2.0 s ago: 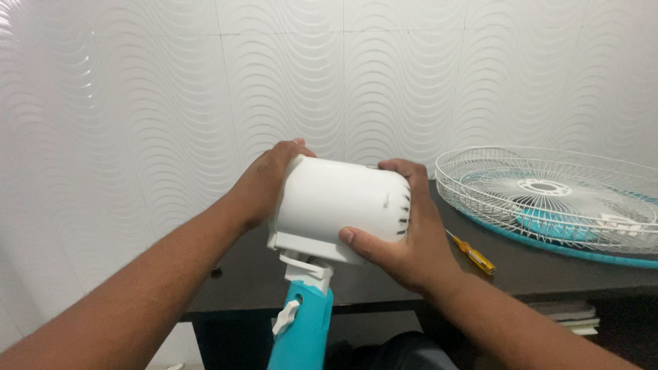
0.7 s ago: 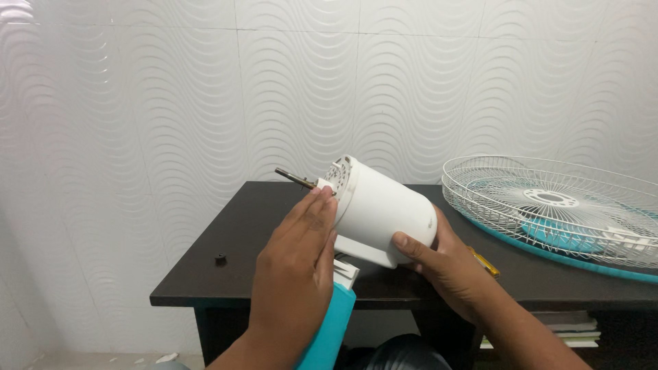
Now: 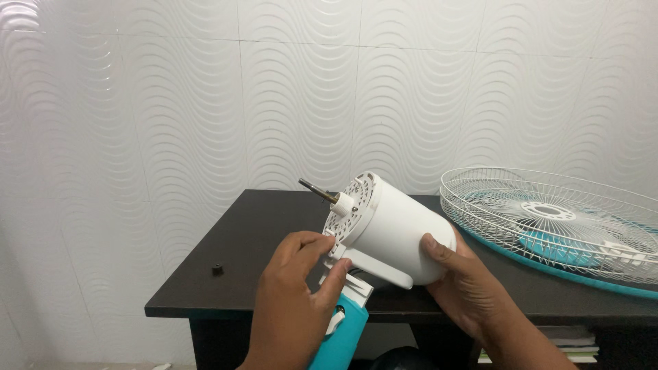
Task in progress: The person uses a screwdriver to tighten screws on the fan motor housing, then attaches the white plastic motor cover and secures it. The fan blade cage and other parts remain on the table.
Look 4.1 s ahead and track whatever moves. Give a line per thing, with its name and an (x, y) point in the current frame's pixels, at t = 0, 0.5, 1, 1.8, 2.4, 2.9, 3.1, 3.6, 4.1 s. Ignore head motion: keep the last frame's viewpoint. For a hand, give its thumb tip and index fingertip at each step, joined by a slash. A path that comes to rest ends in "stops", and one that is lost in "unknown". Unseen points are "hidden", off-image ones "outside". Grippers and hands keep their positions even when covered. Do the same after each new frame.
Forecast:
teal table fan body with white motor housing: (368, 252) (374, 248) (377, 246) (205, 229) (232, 231) (226, 237) (225, 236) (223, 227) (261, 225)
yellow-handled screwdriver: (484, 276) (484, 276) (484, 276) (484, 276) (484, 276) (484, 276) (467, 274) (460, 278) (452, 281)
left hand: (345, 263)/(332, 239) (363, 255)/(326, 243) (386, 247)/(346, 248) (359, 249)/(340, 187) (351, 237)/(346, 197) (344, 238)/(344, 195) (343, 237)/(339, 194) (348, 242)/(345, 201) (384, 243)/(386, 193)
right hand: (426, 236)/(420, 222) (435, 227)/(427, 223) (437, 229)/(421, 224) (402, 266)/(404, 240) (406, 262)/(405, 244) (474, 269)/(488, 251) (465, 281)/(473, 271) (462, 276)/(458, 276) (457, 282)/(457, 283)

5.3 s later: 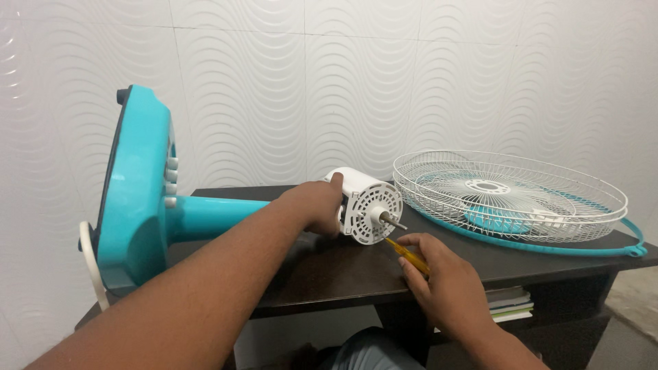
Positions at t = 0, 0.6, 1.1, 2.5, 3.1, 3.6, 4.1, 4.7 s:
teal table fan body with white motor housing: (211, 217) (211, 219) (209, 219) (198, 224) (194, 226) (203, 217) (199, 214) (204, 215)
yellow-handled screwdriver: (405, 254) (401, 242) (400, 249) (391, 245) (387, 242) (400, 238) (424, 233) (417, 231)
right hand: (402, 259)/(403, 239) (403, 237)/(404, 246) (399, 253)/(416, 258) (390, 247)/(401, 260) (390, 239)/(385, 251) (405, 242)/(407, 256) (429, 234)/(438, 225) (427, 229)/(428, 229)

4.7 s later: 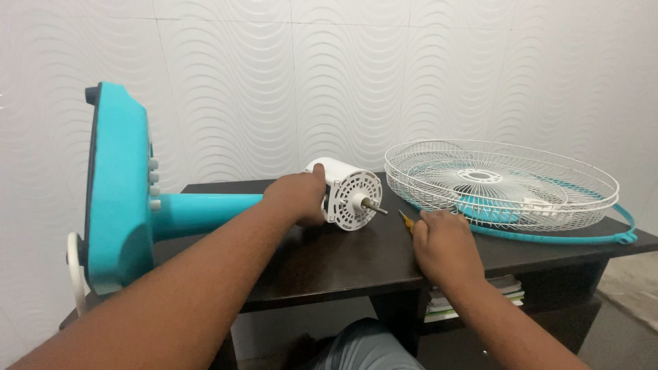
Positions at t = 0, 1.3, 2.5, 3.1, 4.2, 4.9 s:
teal table fan body with white motor housing: (193, 213) (174, 203) (183, 205) (178, 197) (177, 209) (173, 204)
yellow-handled screwdriver: (409, 223) hidden (422, 230) stops
left hand: (319, 216)/(313, 168) (291, 224)/(304, 173) (289, 231)/(270, 211) stops
right hand: (420, 220)/(421, 220) (377, 199)/(372, 232) (356, 210)/(358, 227) (368, 218)/(362, 240) (364, 215)/(372, 242) (372, 214)/(367, 249)

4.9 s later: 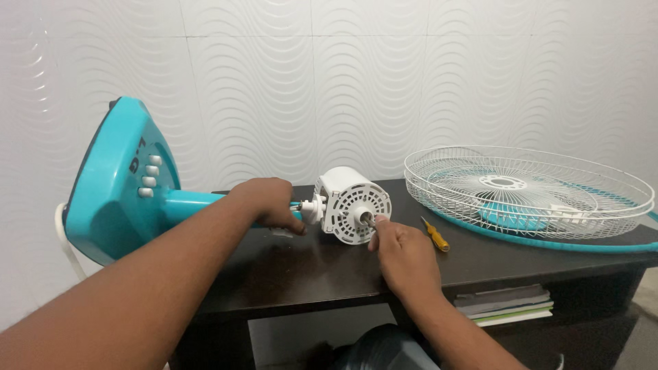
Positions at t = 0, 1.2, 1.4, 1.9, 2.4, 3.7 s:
right hand: (381, 217)/(377, 252) (378, 220)/(375, 250) (374, 224)/(384, 234) (372, 226)/(382, 246) (373, 225)/(379, 252) (371, 224)/(385, 246)

